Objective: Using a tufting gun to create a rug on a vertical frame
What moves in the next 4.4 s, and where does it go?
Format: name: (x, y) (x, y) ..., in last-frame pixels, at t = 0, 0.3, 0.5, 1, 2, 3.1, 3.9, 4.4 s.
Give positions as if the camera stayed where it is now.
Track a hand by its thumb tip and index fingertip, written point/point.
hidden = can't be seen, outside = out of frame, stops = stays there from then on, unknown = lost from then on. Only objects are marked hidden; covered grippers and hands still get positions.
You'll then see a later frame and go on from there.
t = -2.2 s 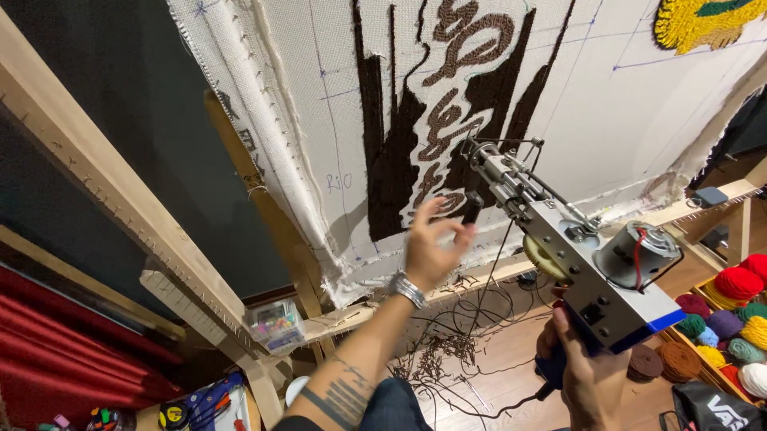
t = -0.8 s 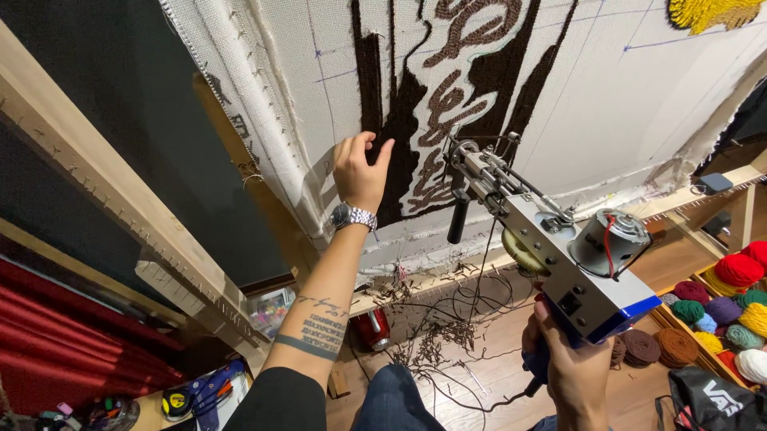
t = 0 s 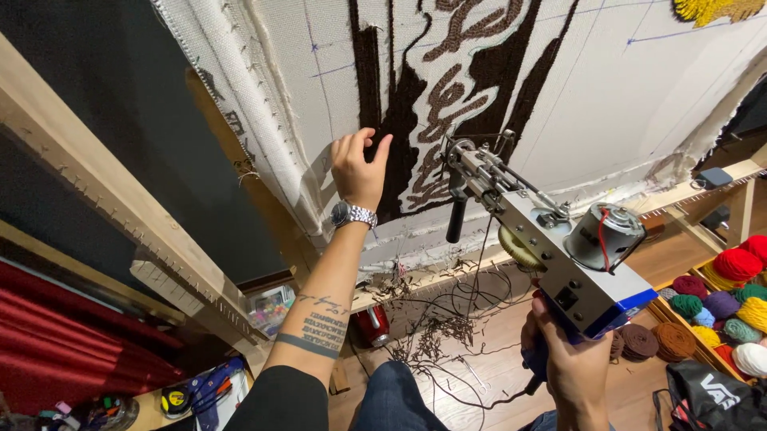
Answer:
silver and blue tufting gun: (552, 249) (556, 245) (557, 244) (554, 246) (550, 248) (542, 244) (528, 229) (508, 221)
left hand: (389, 137)/(373, 133) (375, 136)/(373, 138) (368, 144)/(369, 145) (373, 138)/(371, 136) (384, 160)/(366, 156) (379, 133)/(370, 131) (439, 218)/(434, 192) (441, 204)/(445, 209)
right hand: (531, 304)/(533, 296) (538, 299)/(543, 293) (538, 297)/(544, 299) (535, 301)/(540, 297) (532, 307)/(533, 299) (530, 301)/(531, 280) (520, 288)/(516, 273) (498, 277)/(505, 279)

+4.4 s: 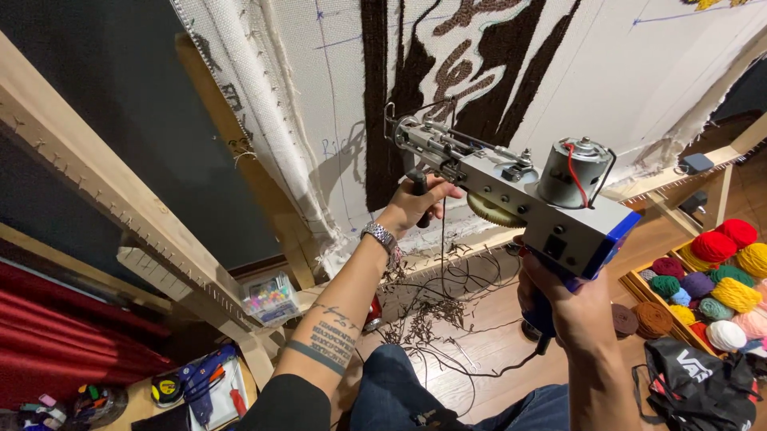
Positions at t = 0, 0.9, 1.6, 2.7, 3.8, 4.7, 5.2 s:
silver and blue tufting gun: (527, 201) (527, 202) (519, 202) (450, 189) (456, 191) (464, 190) (469, 193)
left hand: (454, 185)/(456, 190) (446, 193)/(448, 195) (438, 195)/(442, 200) (413, 171)/(409, 164) (408, 166)/(405, 161) (391, 159)/(397, 154) (388, 159)/(396, 156)
right hand: (525, 258)/(529, 259) (521, 252)/(527, 262) (514, 254)/(507, 241) (446, 235)/(458, 239) (436, 235)/(439, 259) (442, 234)/(441, 248) (442, 232)/(442, 255)

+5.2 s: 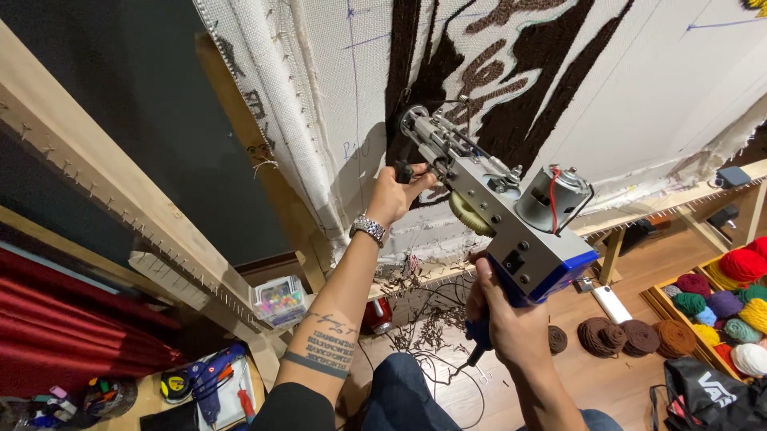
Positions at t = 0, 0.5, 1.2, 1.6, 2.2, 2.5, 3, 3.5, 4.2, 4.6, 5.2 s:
silver and blue tufting gun: (503, 218) (506, 216) (511, 207) (512, 206) (516, 199) (520, 189) (525, 184) (532, 179) (590, 203) (639, 217) (685, 209)
left hand: (412, 172)/(421, 168) (420, 173)/(422, 170) (427, 167)/(434, 160) (434, 163)/(434, 155) (414, 152)/(429, 146) (430, 146)/(432, 149) (403, 135)/(433, 133) (413, 132)/(436, 125) (480, 179)/(490, 162) (513, 176)/(521, 171) (536, 160)/(538, 158)
right hand: (479, 269)/(477, 293) (490, 270)/(487, 283) (498, 254)/(493, 262) (505, 257)/(493, 255) (504, 241)/(509, 267) (507, 239)/(503, 248) (514, 231)/(521, 255) (526, 231)/(515, 220) (585, 261)/(581, 253) (627, 277)/(614, 265) (671, 287)/(639, 258)

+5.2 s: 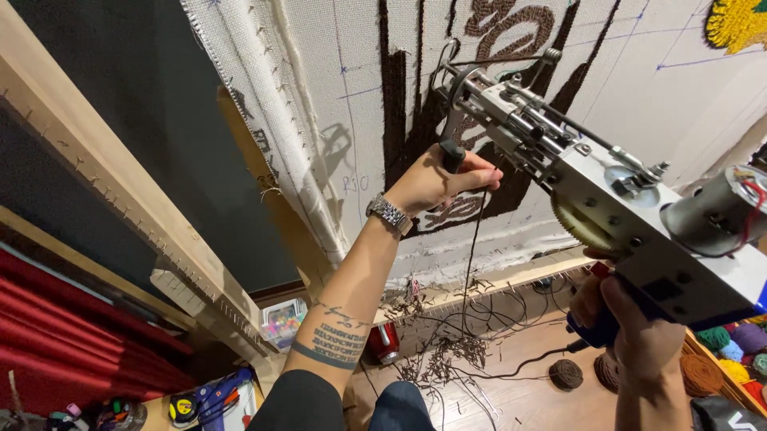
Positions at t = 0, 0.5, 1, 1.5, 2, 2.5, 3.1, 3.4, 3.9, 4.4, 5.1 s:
silver and blue tufting gun: (617, 215) (550, 221) (538, 218) (496, 198) (494, 203) (488, 203) (509, 201) (503, 201) (512, 192) (516, 180) (524, 170)
left hand: (493, 177)/(498, 177) (463, 206)/(463, 213) (461, 207)/(460, 216) (439, 182)/(439, 174) (437, 178)/(431, 170) (444, 176)/(437, 170) (417, 166)/(435, 170) (417, 165)/(434, 170) (433, 163)/(441, 159) (446, 159)/(437, 151) (451, 149)/(441, 139)
right hand: (609, 284)/(587, 262) (543, 271)/(537, 252) (534, 271)/(535, 246) (489, 260)/(501, 270) (475, 253)/(483, 292) (485, 255)/(499, 269) (498, 248)/(511, 271) (494, 248)/(506, 278) (501, 238)/(514, 275) (506, 225)/(514, 267) (513, 223)/(509, 244)

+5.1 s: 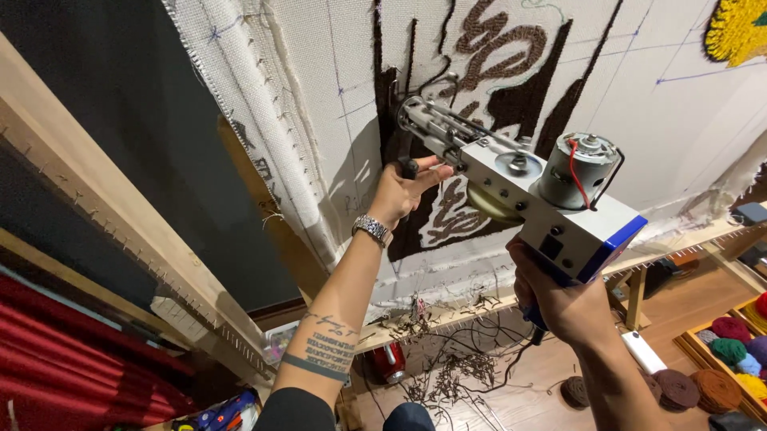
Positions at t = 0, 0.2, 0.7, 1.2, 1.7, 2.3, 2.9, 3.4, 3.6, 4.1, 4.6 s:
silver and blue tufting gun: (525, 196) (525, 192) (532, 182) (535, 169) (585, 195) (658, 226) (640, 276) (635, 295) (632, 298) (625, 298) (612, 299)
left hand: (450, 174)/(440, 163) (450, 171)/(438, 156) (453, 158)/(445, 147) (451, 146)/(442, 135) (472, 182)/(480, 160) (517, 182)/(528, 181) (414, 173)/(394, 167) (444, 219)/(437, 217) (421, 192)/(398, 190) (408, 196)/(411, 198) (407, 182)/(406, 187)
right hand: (516, 253)/(513, 274) (514, 251)/(512, 261) (520, 238)/(516, 261) (517, 226)/(522, 273) (581, 267)/(574, 242) (646, 306)/(619, 267) (628, 335)/(620, 322) (622, 359)/(637, 344) (617, 365)/(631, 352) (610, 362)/(622, 356) (600, 359)/(612, 355)

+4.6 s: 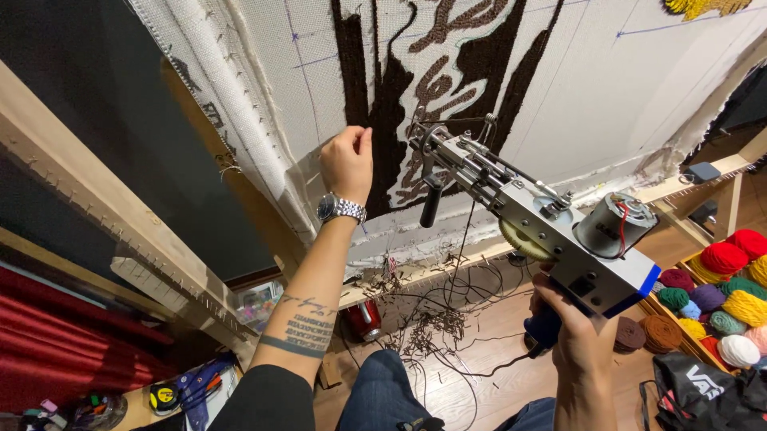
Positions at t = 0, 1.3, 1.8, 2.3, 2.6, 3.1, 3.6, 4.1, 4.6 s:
silver and blue tufting gun: (551, 230) (520, 228) (508, 206) (514, 202) (504, 197) (498, 192) (450, 189) (448, 189) (447, 196)
left hand: (367, 130)/(366, 136) (429, 219)/(421, 187) (430, 192)/(428, 192) (428, 198)/(427, 197) (426, 191)/(422, 192) (428, 192)/(425, 187) (413, 179)/(405, 167) (405, 172)/(394, 162) (403, 174)/(395, 162)
right hand: (538, 283)/(549, 280) (511, 281)/(527, 267) (493, 257)/(511, 239) (494, 249)/(507, 247) (483, 242)/(499, 237) (479, 236)/(489, 233) (444, 230)/(459, 237) (423, 239)/(432, 252) (422, 242)/(421, 243)

